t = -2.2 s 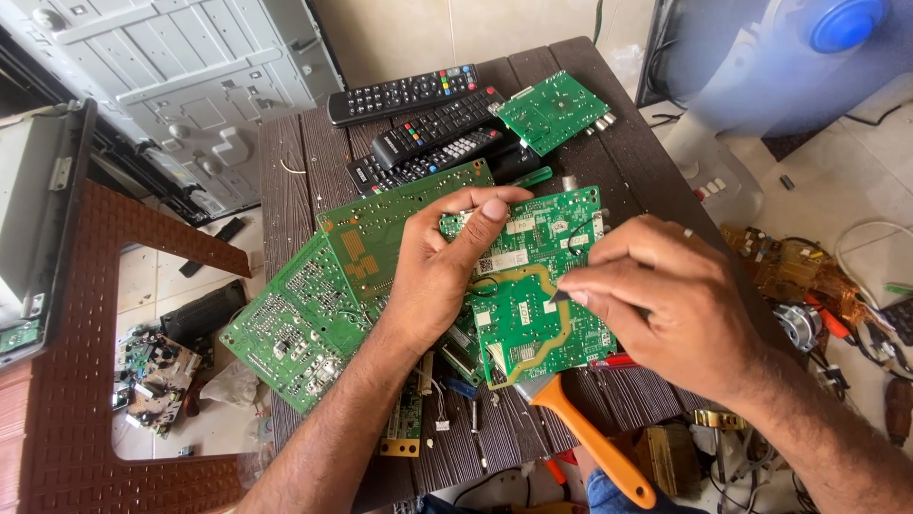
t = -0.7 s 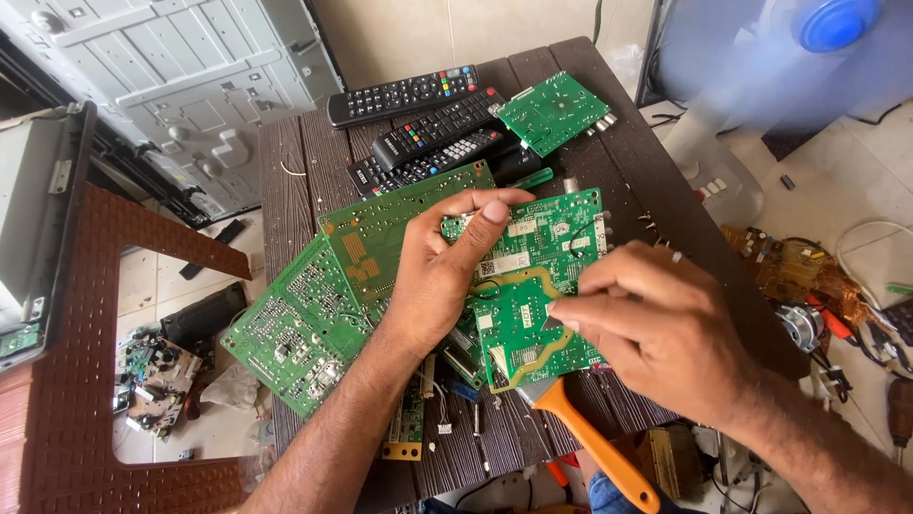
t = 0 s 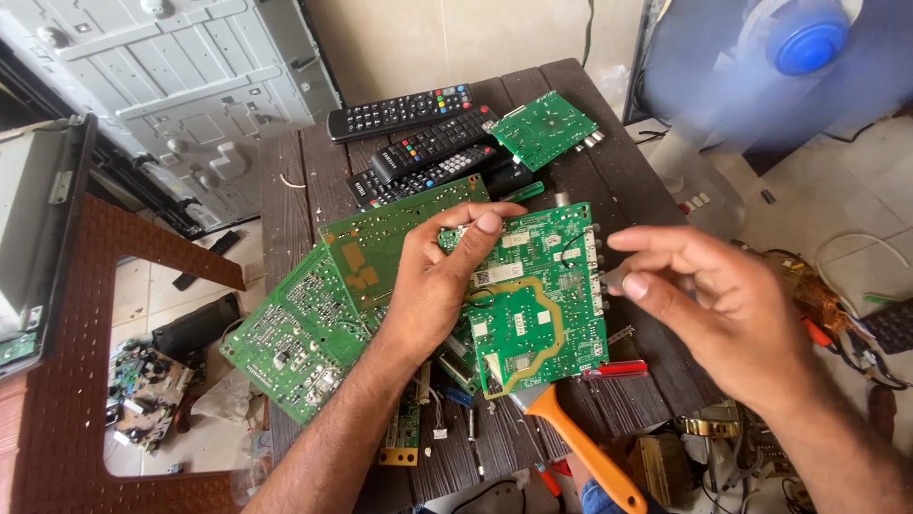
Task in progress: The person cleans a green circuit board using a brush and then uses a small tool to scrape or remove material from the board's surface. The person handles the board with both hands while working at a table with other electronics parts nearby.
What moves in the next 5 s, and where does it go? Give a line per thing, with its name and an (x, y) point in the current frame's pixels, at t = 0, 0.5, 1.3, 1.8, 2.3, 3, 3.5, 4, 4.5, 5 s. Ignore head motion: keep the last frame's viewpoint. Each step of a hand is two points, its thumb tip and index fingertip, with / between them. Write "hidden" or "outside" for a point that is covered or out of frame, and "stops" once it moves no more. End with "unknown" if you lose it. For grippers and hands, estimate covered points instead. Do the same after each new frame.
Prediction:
small metal scraper blade: (612, 278) (621, 300) (610, 303) (609, 304) (609, 306) (609, 301) (606, 306) (611, 307) (615, 287) (604, 293)
right hand: (632, 291)/(617, 247) (637, 311)/(623, 273) (619, 296)/(611, 289) (615, 300)/(610, 295) (613, 303)/(605, 297) (615, 299)/(608, 292) (614, 301)/(609, 295) (615, 303)/(606, 293) (625, 284)/(621, 275) (611, 288)/(608, 279)

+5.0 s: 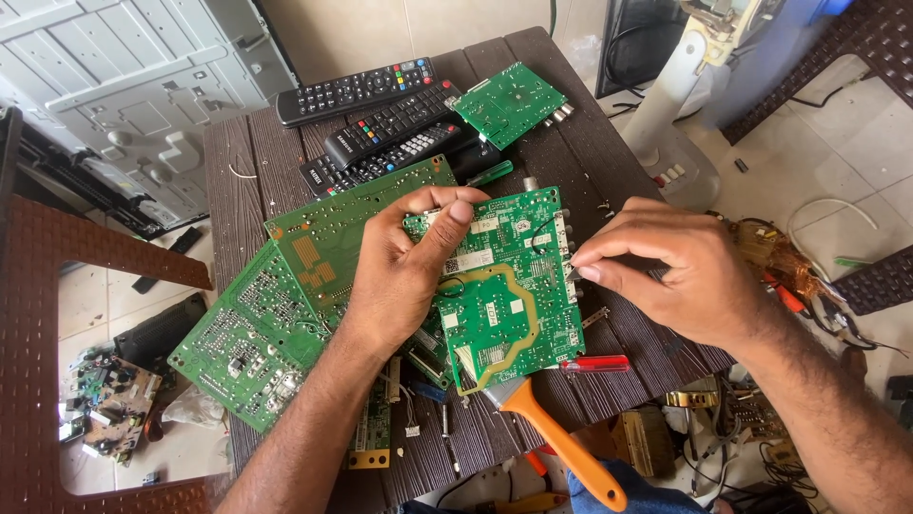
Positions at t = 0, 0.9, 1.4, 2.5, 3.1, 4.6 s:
left hand: (467, 202)/(472, 237) (467, 203)/(481, 226) (467, 203)/(482, 231) (466, 203)/(436, 276) (464, 203)/(439, 273) (464, 203)/(471, 248)

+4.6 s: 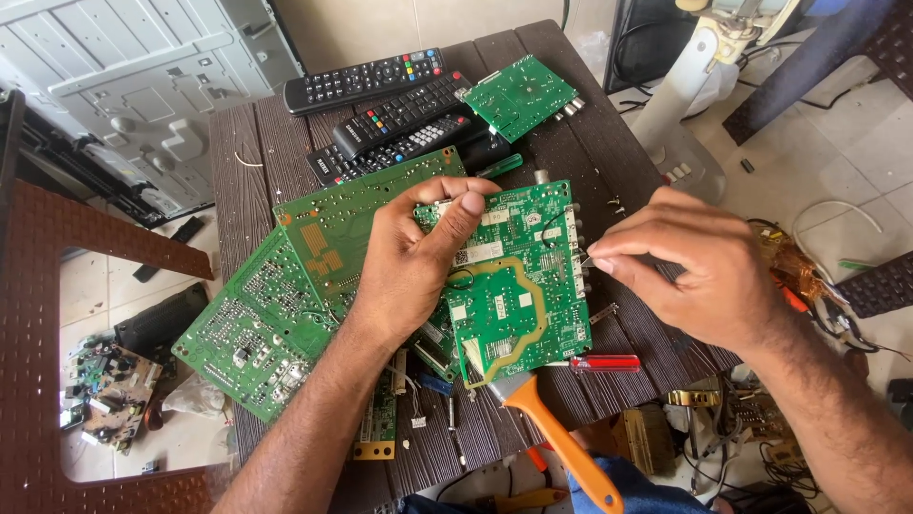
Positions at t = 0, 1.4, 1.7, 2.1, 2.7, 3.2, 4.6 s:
left hand: (478, 195)/(484, 241) (480, 197)/(493, 221) (479, 196)/(480, 243) (478, 195)/(446, 270) (475, 192)/(444, 264) (473, 192)/(449, 256) (475, 191)/(458, 249)

